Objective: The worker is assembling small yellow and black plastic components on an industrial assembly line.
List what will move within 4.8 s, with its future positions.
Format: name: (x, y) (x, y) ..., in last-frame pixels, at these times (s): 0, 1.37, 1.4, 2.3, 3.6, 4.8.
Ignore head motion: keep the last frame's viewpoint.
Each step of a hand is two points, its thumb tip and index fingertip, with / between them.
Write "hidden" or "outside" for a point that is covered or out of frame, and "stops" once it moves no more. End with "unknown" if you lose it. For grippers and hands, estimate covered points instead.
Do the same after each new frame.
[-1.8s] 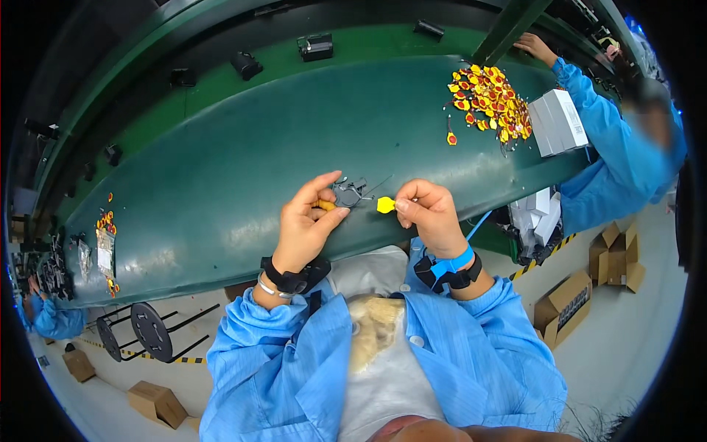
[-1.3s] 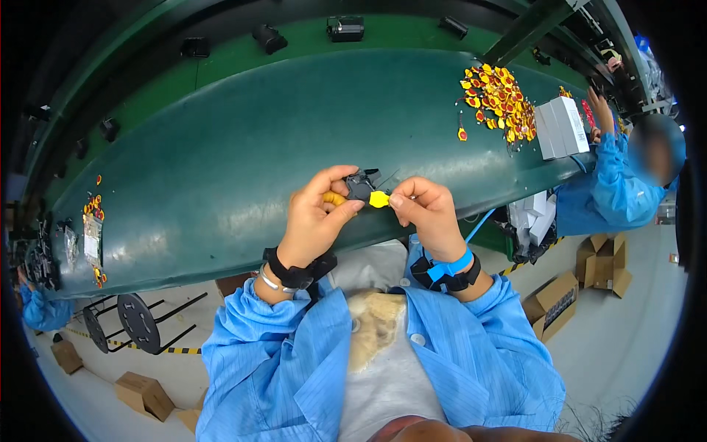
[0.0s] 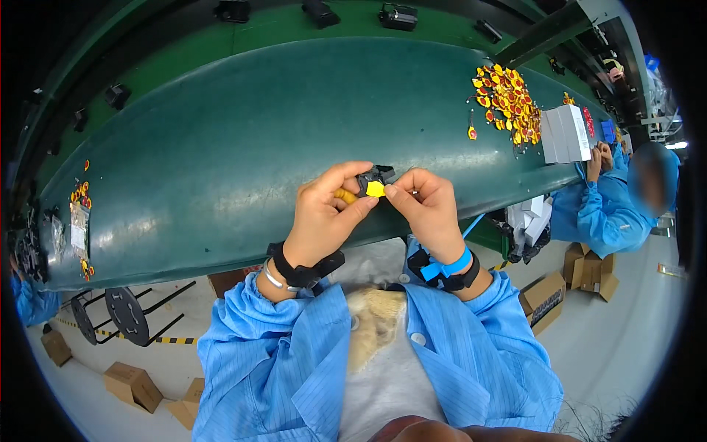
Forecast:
black plastic housing: (376, 178) (377, 182) (379, 182) (478, 67) (509, 48) hidden
yellow hexagonal component: (376, 189) (376, 190) (376, 190) (475, 80) (506, 48) hidden
yellow hexagonal component: (472, 133) (472, 133) (472, 133) (472, 133) (453, 137) (398, 173)
left hand: (370, 203)/(368, 168) (375, 200)/(377, 168) (376, 200)/(377, 168) (341, 146)/(339, 111) (327, 134)/(330, 128) (389, 175)/(394, 159)
right hand: (389, 189)/(393, 196) (382, 188)/(385, 175) (383, 187)/(386, 174) (469, 87)/(474, 84) (457, 129)/(460, 131) (415, 170)/(410, 164)

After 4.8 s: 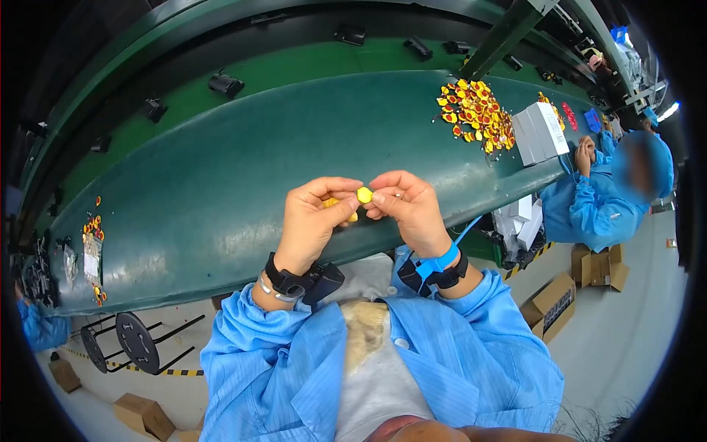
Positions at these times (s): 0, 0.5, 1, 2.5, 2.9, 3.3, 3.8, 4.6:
black plastic housing: (225, 84) (225, 84) (225, 84) (225, 84) (314, 52) (348, 71) (347, 185) (326, 180)
yellow hexagonal component: (365, 196) (380, 192) (397, 158) (384, 151) (431, 145) (421, 135) (360, 193) (337, 192)
left hand: (355, 198)/(359, 184) (327, 206)/(329, 187) (238, 317)/(238, 310) (235, 175)/(238, 176) (304, 54)/(302, 61) (328, 121)/(327, 123) (348, 216)/(344, 215) (355, 219)/(347, 220)
right hand: (379, 191)/(375, 187) (387, 196)/(386, 203) (402, 168)/(398, 175) (393, 165)/(394, 174) (436, 171)/(435, 179) (423, 166)/(423, 173) (377, 204)/(377, 210) (368, 207)/(375, 215)

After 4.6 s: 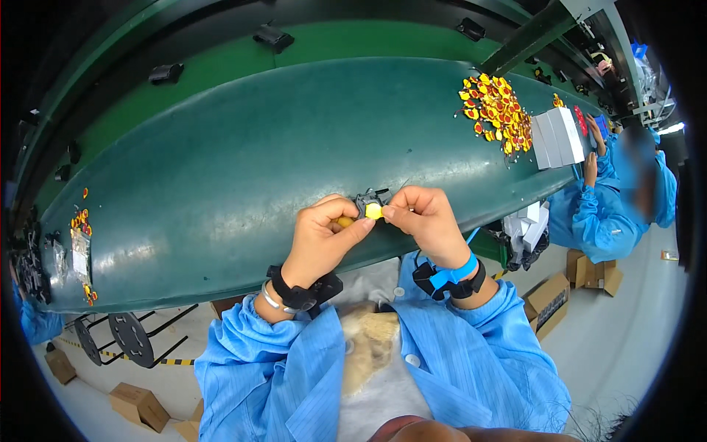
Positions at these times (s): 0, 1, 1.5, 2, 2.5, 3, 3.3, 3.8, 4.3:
black plastic housing: (369, 203) (369, 192) (466, 18) stops
yellow hexagonal component: (373, 211) (371, 201) (467, 28) stops
yellow hexagonal component: hidden hidden hidden hidden hidden hidden (439, 124) (360, 204) (368, 220)
left hand: (370, 223)/(360, 223) (357, 216)/(354, 209) (318, 170)/(320, 170) (332, 180)/(334, 180) (331, 182)/(332, 183) (327, 178)/(329, 181) (327, 176)/(328, 178) (348, 196)/(358, 202) (363, 224)/(363, 214)
right hand: (385, 209)/(391, 218) (367, 206)/(376, 196) (426, 48)/(438, 32) (419, 70)/(427, 51) (475, 114)/(477, 105) (467, 125)/(468, 124) (447, 118)/(444, 112) (377, 211)/(371, 204) (383, 210)/(372, 233)

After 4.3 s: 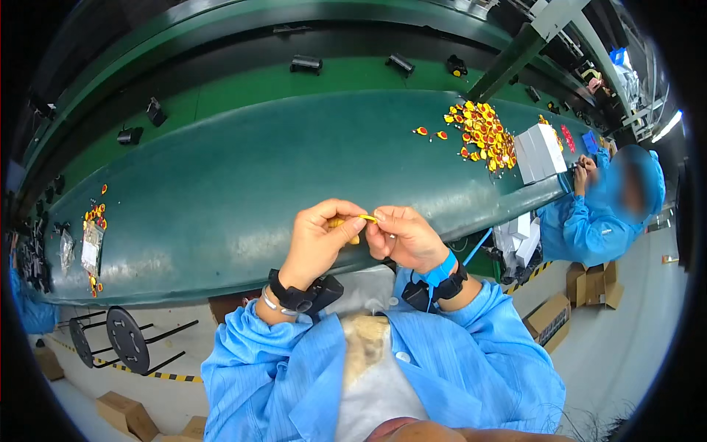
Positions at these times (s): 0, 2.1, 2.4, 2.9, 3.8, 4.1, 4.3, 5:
black plastic housing: (156, 112) (156, 112) (156, 112) (156, 112) (264, 68) (313, 69) (343, 123) (351, 202)
yellow hexagonal component: (368, 218) (405, 191) (381, 189) (376, 189) (382, 194) (384, 190) (388, 187) (359, 227)
left hand: (363, 220)/(363, 213) (256, 306)/(247, 303) (232, 316)/(228, 309) (246, 255)/(243, 263) (262, 70)/(249, 80) (298, 101)/(291, 87) (317, 168)/(305, 134) (333, 241)/(332, 212)
right hand: (380, 210)/(371, 230) (413, 191)/(415, 203) (391, 189)/(389, 200) (385, 191)/(385, 200) (390, 195)/(392, 201) (394, 191)/(392, 199) (396, 188)/(396, 196) (368, 221)/(371, 231)

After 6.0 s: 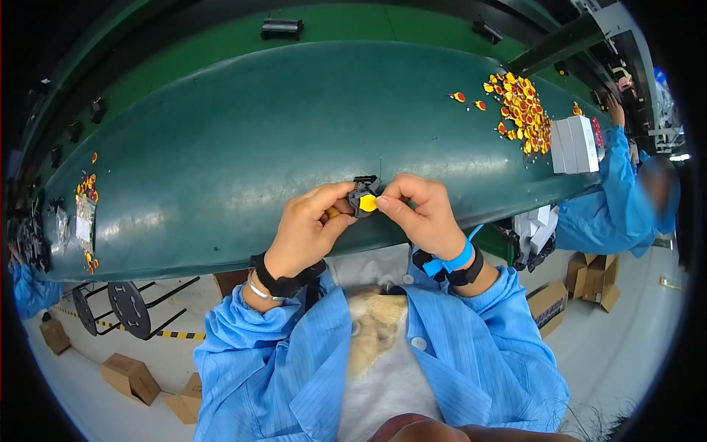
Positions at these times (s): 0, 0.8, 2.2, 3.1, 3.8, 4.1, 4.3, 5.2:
black plastic housing: (365, 196) (358, 200) (382, 190) (480, 5) stops
yellow hexagonal component: (368, 202) (362, 209) hidden (470, 38) hidden hidden hidden hidden
yellow hexagonal component: (481, 105) (481, 105) (481, 105) (481, 105) (466, 102) (459, 101) (454, 103) (392, 180)
left hand: (348, 220)/(353, 185) (364, 219)/(361, 197) (364, 235)/(373, 206) (355, 125)/(356, 116) (356, 134)/(359, 128) (354, 134)/(357, 128) (359, 140)/(363, 130) (380, 180)/(387, 172)
right hand: (381, 200)/(388, 204) (374, 209)/(387, 217) (373, 219)/(392, 223) (475, 63)/(468, 61) (468, 104)/(471, 90) (459, 105)/(465, 103) (445, 111)/(449, 114) (396, 169)/(389, 184)

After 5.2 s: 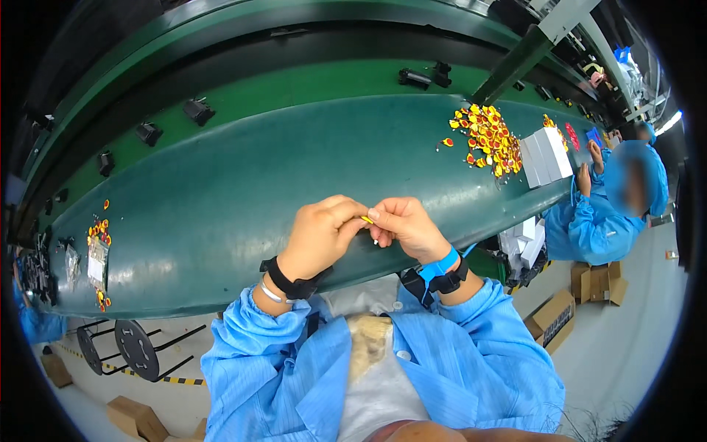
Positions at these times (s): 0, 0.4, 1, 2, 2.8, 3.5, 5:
yellow hexagonal component: (367, 219) (380, 220) (384, 225) (374, 232) (398, 205) (405, 192) (401, 189)
red adhesive backing: hidden hidden hidden hidden hidden (221, 135) (185, 303)
left hand: (360, 221)/(365, 214) (369, 226)/(371, 217) (370, 227)/(370, 225) (248, 311)/(243, 310) (241, 313)/(241, 317) (217, 138)/(222, 142) (179, 301)/(181, 301)
right hand: (372, 209)/(369, 223) (386, 217)/(379, 227) (388, 223)/(384, 229) (385, 224)/(385, 226) (404, 207)/(403, 208) (413, 202)/(413, 204) (414, 191)/(413, 191)

